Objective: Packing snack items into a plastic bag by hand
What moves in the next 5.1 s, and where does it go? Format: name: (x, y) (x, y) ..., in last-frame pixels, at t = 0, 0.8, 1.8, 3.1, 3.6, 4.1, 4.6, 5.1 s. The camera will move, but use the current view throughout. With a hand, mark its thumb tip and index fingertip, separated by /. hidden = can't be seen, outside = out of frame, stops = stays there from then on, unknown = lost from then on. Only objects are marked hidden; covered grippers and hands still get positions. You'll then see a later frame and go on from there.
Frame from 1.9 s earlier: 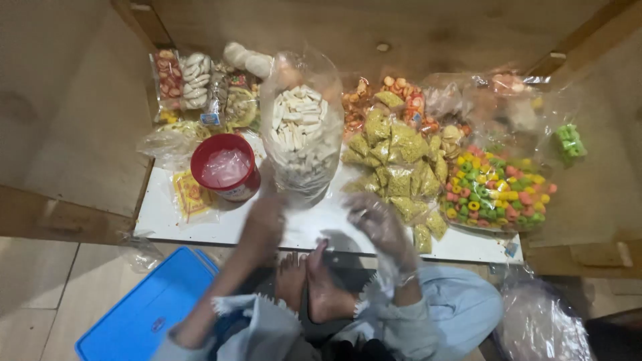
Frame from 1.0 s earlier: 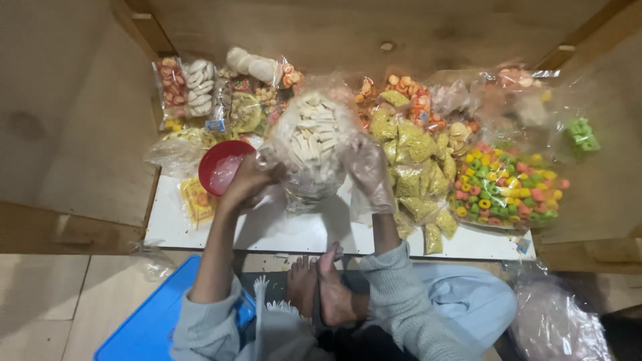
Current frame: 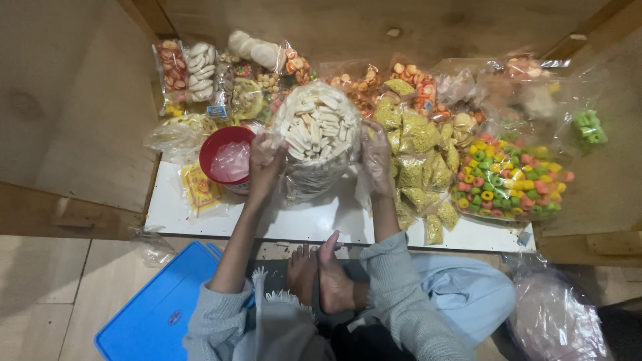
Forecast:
small clear plastic bag: hidden hidden hidden (302, 141) (325, 138) (323, 136) (318, 141) (294, 146)
left hand: (293, 142)/(272, 133) (289, 108)/(277, 102) (262, 90)/(262, 93) (307, 139)/(292, 107) (293, 152)/(238, 111) (294, 152)/(285, 129) (304, 161)/(277, 109) (303, 161)/(279, 114)
right hand: (358, 135)/(361, 124) (345, 103)/(364, 86) (364, 95)/(363, 96) (308, 148)/(312, 144) (357, 125)/(360, 126) (367, 124)/(364, 125) (358, 131)/(352, 132) (319, 139)/(311, 129)

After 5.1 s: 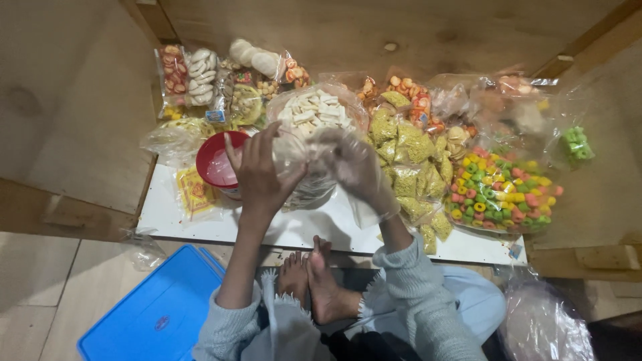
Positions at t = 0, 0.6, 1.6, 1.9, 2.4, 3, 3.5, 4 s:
left hand: (301, 168)/(279, 122) (310, 165)/(279, 131) (310, 164)/(282, 135) (309, 165)/(281, 137) (308, 167)/(282, 140) (315, 174)/(288, 139) (299, 168)/(255, 126) (289, 163)/(276, 137)
right hand: (318, 146)/(311, 137) (334, 124)/(333, 121) (313, 142)/(320, 134) (343, 132)/(331, 129) (317, 154)/(315, 146) (308, 155)/(309, 147) (332, 139)/(331, 142) (323, 145)/(322, 144)

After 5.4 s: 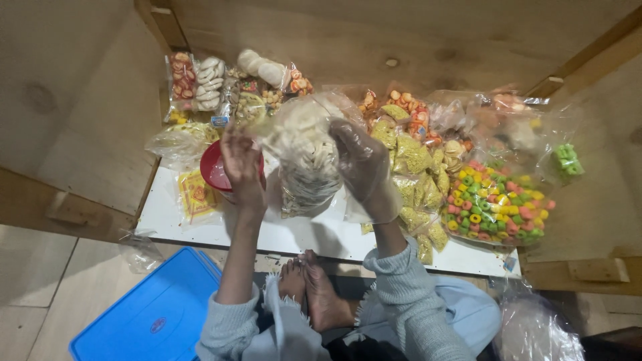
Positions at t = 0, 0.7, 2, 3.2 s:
small clear plastic bag: (293, 138) (276, 149) (292, 154) (296, 155)
left hand: (263, 143)/(233, 124) (291, 161)/(262, 127) (314, 165)/(277, 131) (312, 168)/(282, 132)
right hand: (333, 134)/(329, 133) (338, 134)/(343, 128) (325, 154)/(321, 149) (302, 153)/(307, 147)

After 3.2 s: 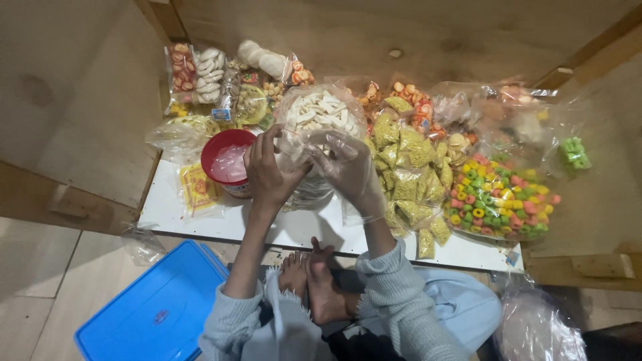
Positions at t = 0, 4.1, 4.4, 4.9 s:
small clear plastic bag: (295, 150) (70, 215) (62, 206) (83, 188)
purple basket lined with plastic: (535, 324) (201, 141) (223, 143) (228, 135)
left hand: (312, 164)/(281, 127) (52, 229)/(63, 221) (67, 223)/(87, 228) (89, 205)/(93, 198)
right hand: (301, 149)/(307, 143) (262, 176)/(274, 153) (263, 167)/(280, 143) (262, 161)/(277, 146)

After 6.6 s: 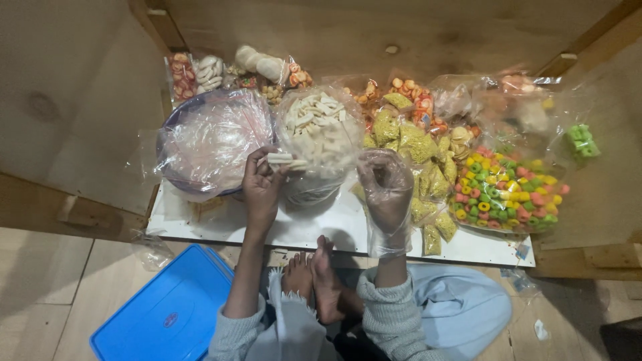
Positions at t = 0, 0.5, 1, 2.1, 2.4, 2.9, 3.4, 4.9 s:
small clear plastic bag: (311, 162) (313, 168) (319, 171) (296, 162) (297, 163) (301, 168) stops
left hand: (287, 165)/(270, 148) (292, 169)/(278, 149) (296, 172)/(275, 143) (317, 175)/(285, 141) (315, 175)/(287, 143) (319, 178)/(287, 141) (314, 184)/(282, 138) (317, 175)/(290, 141)
right hand: (358, 165)/(361, 160) (357, 175)/(366, 176) (364, 172)/(363, 174) (329, 131)/(333, 127) (326, 129)/(327, 124) (313, 158)/(312, 149) (306, 178)/(301, 168) (321, 131)/(329, 126)

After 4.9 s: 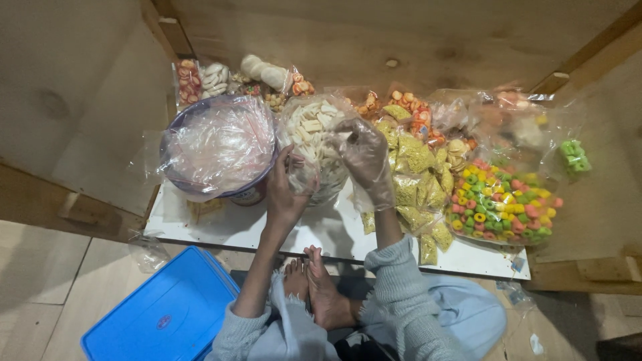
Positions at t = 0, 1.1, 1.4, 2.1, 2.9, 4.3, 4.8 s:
small clear plastic bag: (302, 172) (325, 163) (330, 161) (311, 180) (299, 167) (304, 169) (299, 178)
left hand: (317, 179)/(293, 145) (314, 190)/(304, 159) (322, 189)/(311, 153) (311, 184)/(296, 163) (278, 176)/(282, 172) (292, 170)/(289, 158) (306, 176)/(297, 160)
right hand: (323, 136)/(330, 131) (364, 146)/(364, 147) (365, 150)/(366, 153) (342, 169)/(338, 170) (330, 131)/(327, 125) (337, 145)/(336, 137) (326, 173)/(325, 144)

